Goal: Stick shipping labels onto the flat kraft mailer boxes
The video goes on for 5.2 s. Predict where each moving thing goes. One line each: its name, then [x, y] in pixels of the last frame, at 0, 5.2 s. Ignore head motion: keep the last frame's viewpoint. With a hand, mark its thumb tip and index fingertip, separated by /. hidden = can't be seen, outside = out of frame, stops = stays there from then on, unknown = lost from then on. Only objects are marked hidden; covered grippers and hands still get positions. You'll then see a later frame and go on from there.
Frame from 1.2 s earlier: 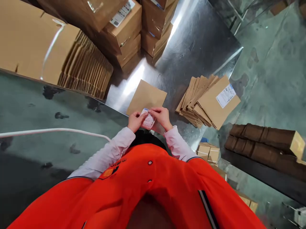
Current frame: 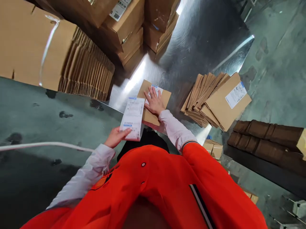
strip of white shipping labels: [132, 118] [112, 123]
left hand: [133, 130]/[130, 130] [116, 113]/[108, 99]
right hand: [143, 101]/[144, 91] [165, 99]/[160, 103]

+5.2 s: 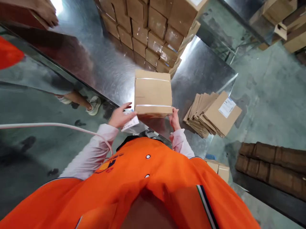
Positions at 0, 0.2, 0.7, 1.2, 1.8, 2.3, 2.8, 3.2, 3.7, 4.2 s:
strip of white shipping labels: [130, 122] [139, 117] [142, 118] [138, 116] [134, 112] [120, 139] [62, 129] [156, 100] [156, 101] [154, 102]
white plastic strap: [153, 106] [154, 106] [157, 108] [162, 106] [157, 119] [135, 124] [79, 140] [125, 62] [132, 55] [154, 60]
white plastic strap: [153, 79] [156, 79] [159, 80] [159, 80] [159, 80] [159, 80] [158, 81] [163, 83] [156, 83] [156, 83]
left hand: [136, 114]/[130, 104] [147, 111]/[148, 97] [152, 113]/[154, 103] [156, 113]/[158, 103] [159, 116]/[161, 107] [132, 125]/[128, 128] [72, 105]/[94, 111] [163, 87]/[161, 91] [168, 94]/[168, 91] [166, 97]/[168, 93]
right hand: [171, 107]/[167, 111] [165, 115]/[170, 114] [160, 114]/[167, 120] [165, 111]/[173, 110] [158, 130]/[157, 127] [151, 94]/[156, 84] [167, 92]/[165, 85] [169, 94]/[173, 85] [171, 86]/[168, 81] [173, 84]/[167, 82]

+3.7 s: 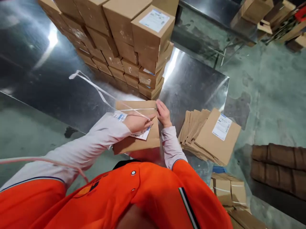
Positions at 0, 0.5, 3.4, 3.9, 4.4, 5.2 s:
strip of white shipping labels: [140, 130] [137, 133] [95, 155] [88, 171] outside outside
white plastic strap: [100, 90] [129, 88] [76, 128] [71, 144] [19, 213] outside
white plastic strap: [139, 109] [139, 109] [102, 130] [94, 137] [53, 194] outside
left hand: [152, 121]/[153, 116] [150, 125]/[153, 118] [100, 143]/[105, 138] [84, 156]/[88, 161] [44, 215]/[49, 217] outside
right hand: [157, 108]/[152, 102] [157, 106]/[150, 105] [146, 67]/[139, 77] [134, 67]/[138, 78] unknown

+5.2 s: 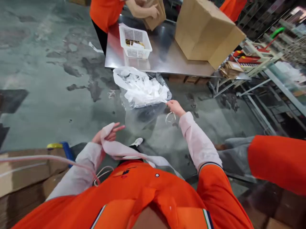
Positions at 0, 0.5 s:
strip of white shipping labels: [114, 145] [134, 114]
left hand: [116, 127]/[122, 123] [141, 95]/[140, 101]
right hand: [165, 103]/[164, 106] [155, 83]/[153, 88]

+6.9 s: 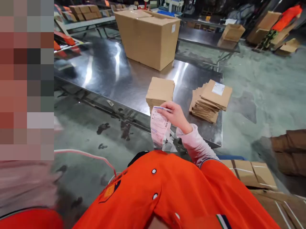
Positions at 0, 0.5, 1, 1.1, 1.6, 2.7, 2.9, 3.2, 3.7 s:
strip of white shipping labels: [160, 126] [154, 112] [159, 103] [159, 103] [159, 101] [151, 85] [153, 82] [162, 85] [163, 103]
flat kraft mailer box: [161, 89] [161, 89] [161, 89] [161, 89] [161, 89] [165, 85] [202, 78] [215, 89] [215, 89]
right hand: [155, 110]/[158, 112] [156, 98]/[157, 100] [161, 83]/[162, 84] [161, 83]/[163, 83] [161, 81]/[163, 82] [170, 93]/[176, 92] [209, 83]/[211, 84] [180, 96]/[179, 96] [164, 96]/[162, 96]

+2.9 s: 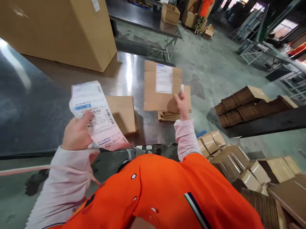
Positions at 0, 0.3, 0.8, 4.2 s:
strip of white shipping labels: [96, 116] [114, 115] [126, 136] [116, 127]
flat kraft mailer box: [163, 87] [178, 95] [178, 95] hidden
left hand: [95, 109]/[97, 108] [125, 131]/[121, 126] [124, 128]/[122, 132] [119, 134]/[120, 133]
right hand: [172, 92]/[174, 89] [145, 118]/[145, 115] [123, 125]/[121, 125] [118, 102]/[119, 102]

